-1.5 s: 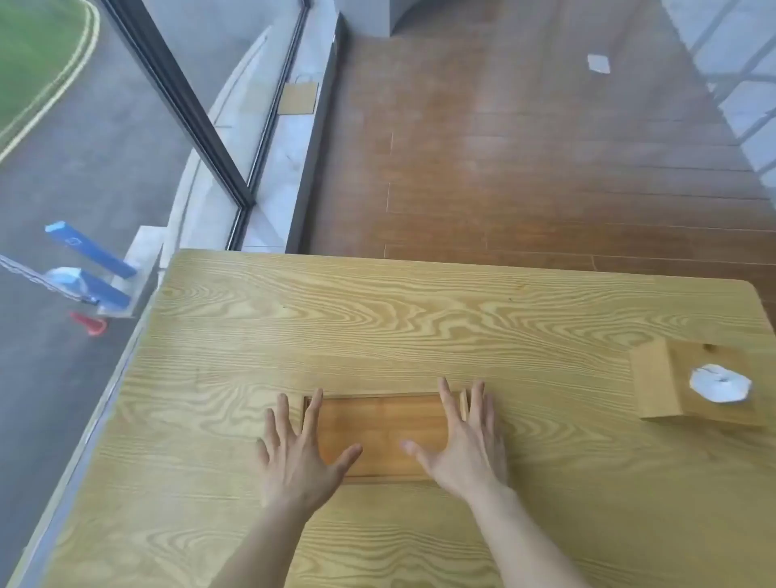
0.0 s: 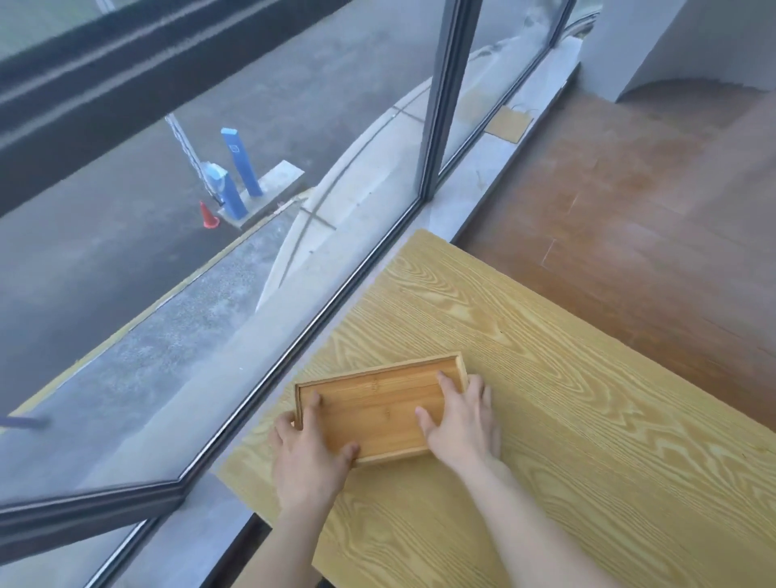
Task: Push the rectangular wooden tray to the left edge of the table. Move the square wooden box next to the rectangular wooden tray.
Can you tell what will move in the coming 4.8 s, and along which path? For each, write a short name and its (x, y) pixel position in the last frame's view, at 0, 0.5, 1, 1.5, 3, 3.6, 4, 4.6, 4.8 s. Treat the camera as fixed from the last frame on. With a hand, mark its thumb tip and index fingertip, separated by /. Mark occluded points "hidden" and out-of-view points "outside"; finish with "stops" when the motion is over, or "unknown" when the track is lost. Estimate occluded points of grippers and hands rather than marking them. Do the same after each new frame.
rectangular wooden tray: (381, 412) (335, 385) (343, 378) (346, 375) (365, 356) stops
left hand: (356, 444)/(316, 396) (325, 440)/(285, 406) (353, 437)/(319, 384) (355, 429)/(319, 374) (493, 395)/(465, 310) outside outside outside outside
right hand: (418, 404)/(444, 368) (357, 352)/(369, 322) (356, 412)/(365, 357) (361, 403)/(367, 350) (528, 429)/(584, 378) outside outside outside outside

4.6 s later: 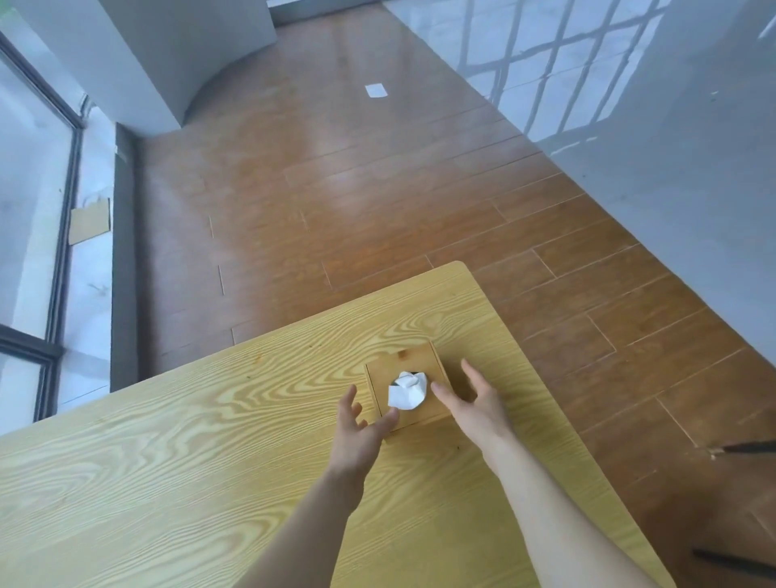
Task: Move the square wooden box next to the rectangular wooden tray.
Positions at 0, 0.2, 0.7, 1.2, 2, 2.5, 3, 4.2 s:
square wooden tissue box: (409, 389) (408, 391) (397, 394) (292, 395) outside outside outside outside
left hand: (398, 407)/(357, 380) (408, 415)/(362, 384) (395, 427)/(361, 395) (268, 441)/(243, 406) outside outside outside outside
right hand: (433, 381)/(462, 355) (422, 389)/(444, 369) (407, 396)/(421, 382) (288, 402)/(325, 378) outside outside outside outside

